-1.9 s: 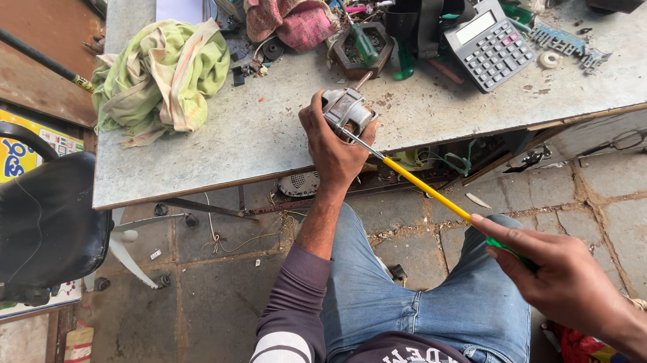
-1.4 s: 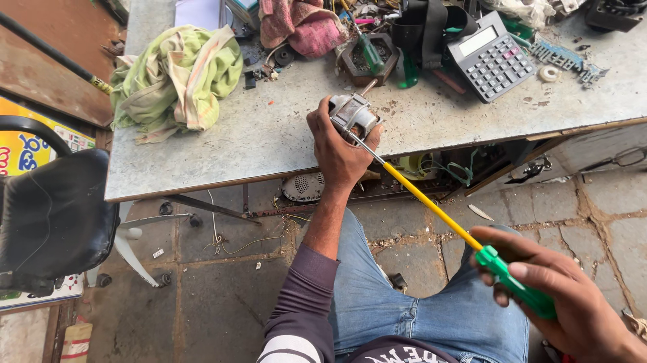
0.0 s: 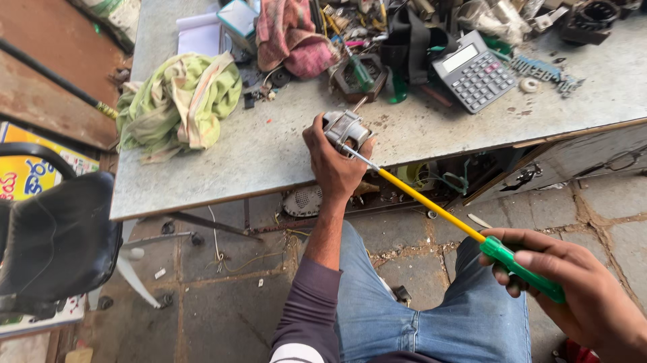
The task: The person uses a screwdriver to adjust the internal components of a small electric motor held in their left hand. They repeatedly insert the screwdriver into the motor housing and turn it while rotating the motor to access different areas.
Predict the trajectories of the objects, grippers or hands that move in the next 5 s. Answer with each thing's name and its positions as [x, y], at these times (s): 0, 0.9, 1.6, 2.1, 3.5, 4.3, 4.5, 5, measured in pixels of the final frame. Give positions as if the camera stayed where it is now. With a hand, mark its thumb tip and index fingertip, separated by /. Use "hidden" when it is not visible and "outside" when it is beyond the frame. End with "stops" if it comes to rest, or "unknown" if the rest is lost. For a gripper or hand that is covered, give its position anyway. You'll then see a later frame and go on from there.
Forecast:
long yellow screwdriver with green handle: [450, 218] [439, 218] [432, 213] [431, 218] [435, 214] [435, 206] [441, 214] [440, 217]
right hand: [517, 252]/[492, 235] [482, 253]/[463, 231] [471, 267]/[465, 224] [482, 247]/[451, 227] [492, 244]/[459, 226] [504, 258]/[459, 220] [482, 271]/[472, 229] [497, 247]/[463, 230]

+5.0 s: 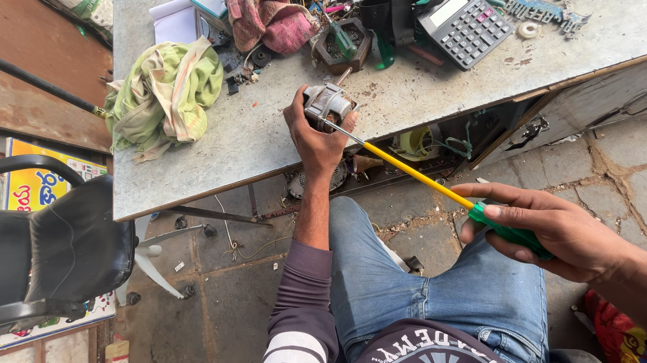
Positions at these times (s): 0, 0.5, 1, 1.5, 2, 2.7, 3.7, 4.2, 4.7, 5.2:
long yellow screwdriver with green handle: [433, 185] [428, 184] [430, 175] [432, 185] [432, 179] [430, 186] [422, 180] [419, 167] [424, 182] [413, 173]
right hand: [493, 210]/[458, 196] [477, 217]/[458, 195] [506, 224]/[459, 194] [494, 212]/[467, 201] [501, 209]/[481, 202] [472, 227]/[463, 202] [477, 216]/[453, 197] [483, 220]/[455, 183] [490, 212]/[455, 199] [472, 226]/[447, 192]

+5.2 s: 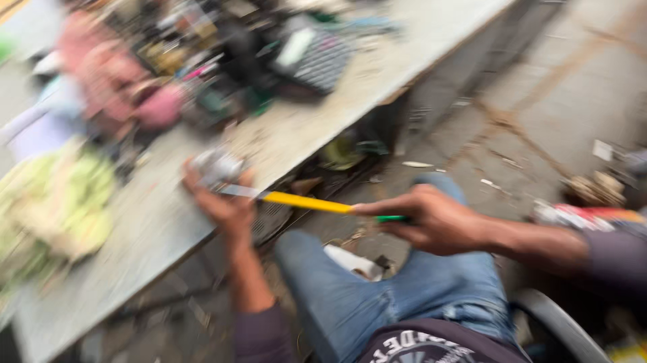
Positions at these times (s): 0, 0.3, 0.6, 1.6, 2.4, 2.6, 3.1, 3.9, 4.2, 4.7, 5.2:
long yellow screwdriver with green handle: [319, 205] [319, 200] [337, 204] [335, 207] [340, 201] [330, 196] [338, 211] [327, 206] [334, 213] [339, 213] [326, 216]
left hand: [249, 175]/[188, 160] [240, 169]/[175, 158] [242, 170]/[177, 160] stops
right hand: [387, 234]/[355, 211] [395, 224]/[348, 200] [392, 202]/[363, 195] [392, 238]/[370, 193] [391, 230]/[376, 204] [388, 219]/[358, 200] [393, 218]/[368, 215] [391, 242]/[363, 215] [395, 219]/[368, 217] [392, 224]/[367, 217] [381, 251]/[349, 220]

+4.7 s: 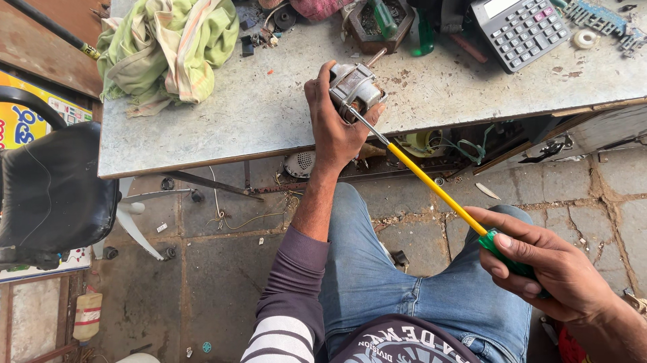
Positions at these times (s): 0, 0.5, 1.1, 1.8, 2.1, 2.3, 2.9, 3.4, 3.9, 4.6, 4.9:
long yellow screwdriver with green handle: [445, 197] [439, 192] [438, 193] [409, 206] [403, 208] [404, 207] [408, 206] stops
right hand: [502, 238]/[470, 216] [476, 255]/[465, 209] [516, 244]/[475, 221] [460, 268]/[431, 251] [440, 268]/[413, 244] [435, 270]/[421, 243] [459, 267]/[442, 247] [454, 262]/[436, 235] [459, 265]/[440, 240] [451, 271]/[442, 240] [446, 269]/[444, 239]

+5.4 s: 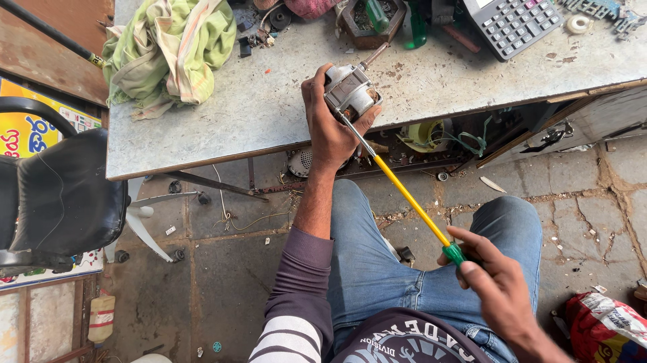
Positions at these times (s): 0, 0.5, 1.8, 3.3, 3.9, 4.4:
right hand: [465, 267]/[454, 231] [462, 252]/[436, 239] [447, 253]/[447, 228] [471, 250]/[451, 229] [469, 246]/[448, 222] [486, 253]/[452, 237]

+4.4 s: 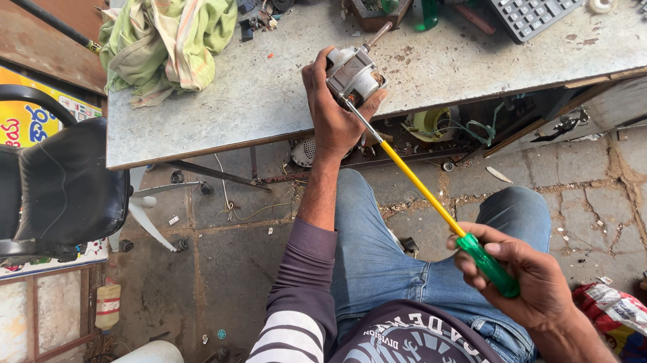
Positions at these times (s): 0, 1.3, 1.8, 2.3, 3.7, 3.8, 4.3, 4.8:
long yellow screwdriver with green handle: [426, 193] [432, 186] [423, 192] [430, 179] [424, 178] [420, 179] stops
left hand: [389, 94]/[331, 48] [387, 93]/[330, 48] [388, 95]/[331, 50] [387, 92]/[328, 49] [383, 94]/[330, 50] [382, 92]/[329, 49] [390, 86]/[342, 41] [394, 88]/[347, 44]
right hand: [496, 245]/[460, 228] [493, 248]/[475, 218] [474, 240]/[449, 219] [483, 238]/[459, 207] [476, 241]/[465, 210] [484, 237]/[467, 213] [487, 230]/[462, 225] [465, 244]/[451, 229]

